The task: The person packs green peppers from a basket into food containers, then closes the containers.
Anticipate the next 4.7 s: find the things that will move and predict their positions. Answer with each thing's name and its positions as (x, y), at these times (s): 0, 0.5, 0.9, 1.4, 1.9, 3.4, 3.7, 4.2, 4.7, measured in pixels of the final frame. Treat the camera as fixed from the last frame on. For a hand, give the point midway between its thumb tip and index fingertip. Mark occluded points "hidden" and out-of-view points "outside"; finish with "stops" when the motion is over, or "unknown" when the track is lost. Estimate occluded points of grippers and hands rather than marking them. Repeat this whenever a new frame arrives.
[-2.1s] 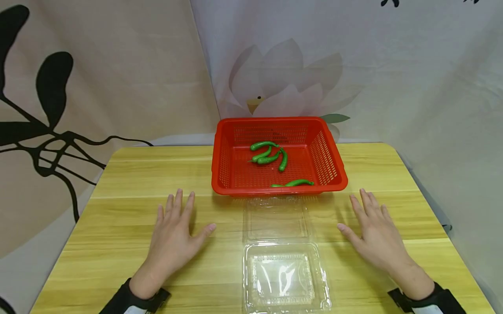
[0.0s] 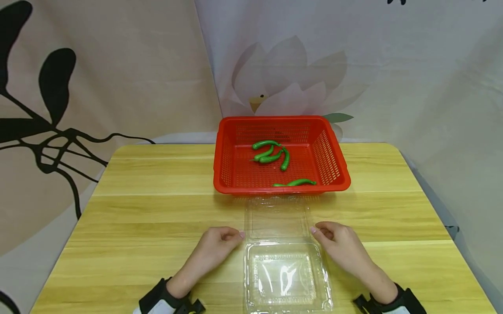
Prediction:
clear plastic clamshell container: (281, 249) (280, 250) (280, 254) (280, 256) (279, 254) (263, 237) (261, 236) (259, 237) (257, 236)
left hand: (241, 237) (250, 243) (247, 249) (245, 253) (245, 250) (235, 233) (232, 233) (229, 233) (228, 232)
right hand: (308, 227) (304, 234) (306, 239) (307, 245) (307, 244) (292, 220) (290, 220) (288, 221) (295, 213)

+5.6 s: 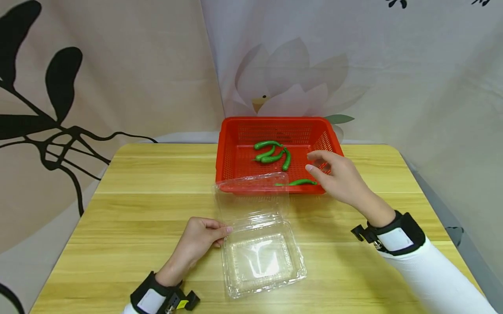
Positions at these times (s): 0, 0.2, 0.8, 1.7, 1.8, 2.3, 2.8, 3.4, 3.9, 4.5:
green pepper: (303, 181) (303, 181) (303, 181) (296, 182) (295, 182) (291, 182) (293, 179) (298, 171) (302, 162) (308, 154)
right hand: (304, 163) (299, 160) (291, 157) (287, 180) (286, 182) (287, 183) (291, 182) (288, 172) (292, 161) (299, 154)

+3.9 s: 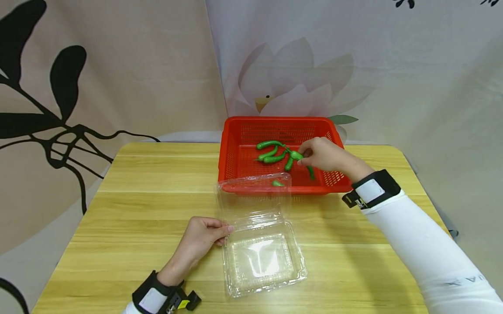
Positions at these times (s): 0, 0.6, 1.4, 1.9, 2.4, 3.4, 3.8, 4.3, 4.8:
green pepper: (305, 162) (312, 154) (306, 159) (295, 176) (281, 202) (265, 237) (263, 242) (259, 247) (259, 246)
right hand: (295, 161) (303, 154) (297, 161) (288, 182) (271, 208) (256, 241) (257, 245) stops

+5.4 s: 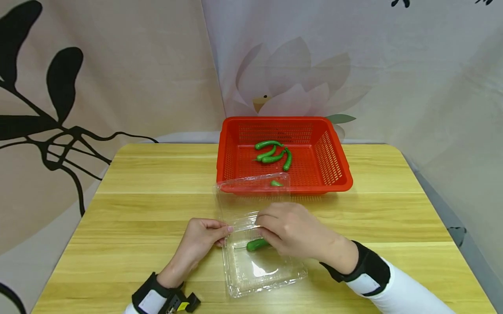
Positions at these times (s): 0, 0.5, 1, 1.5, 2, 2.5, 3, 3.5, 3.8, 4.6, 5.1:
green pepper: (277, 184) (277, 184) (277, 184) (277, 184) (277, 184) (277, 184) (276, 183) (278, 181) (278, 172) (284, 160) (292, 155)
right hand: (255, 229) (269, 185) (279, 157) (276, 158) (275, 175) (279, 179) (279, 180) (281, 178) (284, 177) (285, 166) (288, 159)

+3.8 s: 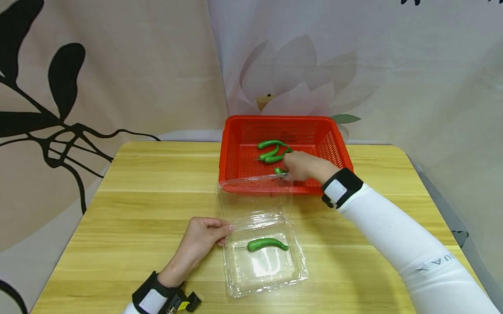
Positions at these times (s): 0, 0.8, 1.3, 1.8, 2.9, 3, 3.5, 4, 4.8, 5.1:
green pepper: (281, 173) (288, 160) (296, 155) (299, 159) (278, 209) (274, 217) (264, 247) (261, 256) (261, 262) (262, 262)
right hand: (287, 177) (288, 166) (291, 159) (293, 162) (271, 212) (267, 219) (262, 250) (265, 259) stops

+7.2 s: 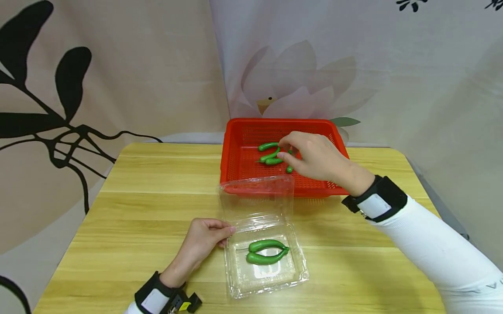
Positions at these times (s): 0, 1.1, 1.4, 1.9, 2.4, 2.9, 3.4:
green pepper: (290, 167) (290, 167) (290, 167) (290, 165) (289, 165) (288, 160) (289, 145)
right hand: (276, 154) (289, 156) (289, 163) (291, 165) (290, 166) (290, 162) (291, 150)

